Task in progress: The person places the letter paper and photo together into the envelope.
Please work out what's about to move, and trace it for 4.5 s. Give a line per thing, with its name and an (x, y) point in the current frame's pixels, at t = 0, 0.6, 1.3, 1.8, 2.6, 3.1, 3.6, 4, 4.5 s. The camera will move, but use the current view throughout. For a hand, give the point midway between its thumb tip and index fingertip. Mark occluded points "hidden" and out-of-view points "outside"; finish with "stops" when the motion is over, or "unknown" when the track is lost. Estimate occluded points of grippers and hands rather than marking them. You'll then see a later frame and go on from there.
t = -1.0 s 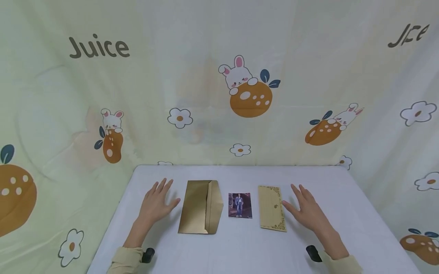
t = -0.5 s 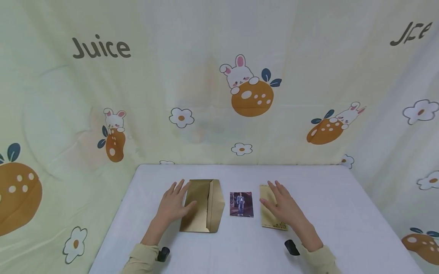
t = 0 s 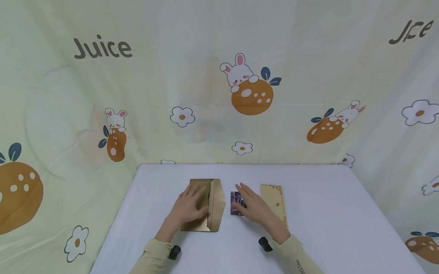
photo of a person: (240, 203) (240, 203) (240, 203) (242, 204) (244, 202) (240, 199) (230, 200) (225, 201) (219, 203)
left hand: (215, 195) (220, 200) (215, 205) stops
right hand: (242, 193) (226, 207) (226, 206) (253, 193) (258, 191) (257, 188) (248, 189) (242, 190) (235, 191)

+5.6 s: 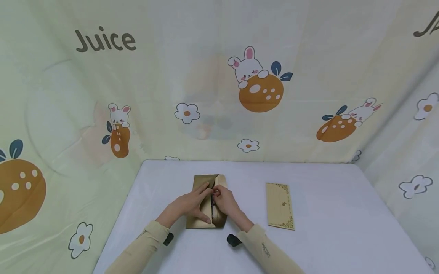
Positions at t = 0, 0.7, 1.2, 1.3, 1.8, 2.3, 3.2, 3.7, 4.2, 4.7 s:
folded tan letter paper: (280, 205) (280, 205) (280, 205) (280, 205) (280, 205) (279, 205) (279, 205) (273, 201) (263, 200) (251, 201)
right hand: (220, 192) (222, 191) (248, 189) (254, 189) (280, 194) (289, 196) (295, 195) (289, 191) (279, 190) (267, 190)

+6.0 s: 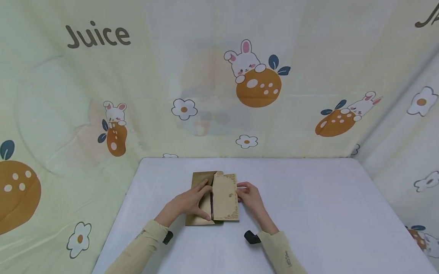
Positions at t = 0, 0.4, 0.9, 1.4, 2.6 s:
folded tan letter paper: (226, 197) (221, 197) (215, 197) (213, 198) hidden
right hand: (243, 187) (238, 187) (230, 187) (224, 187) (241, 194)

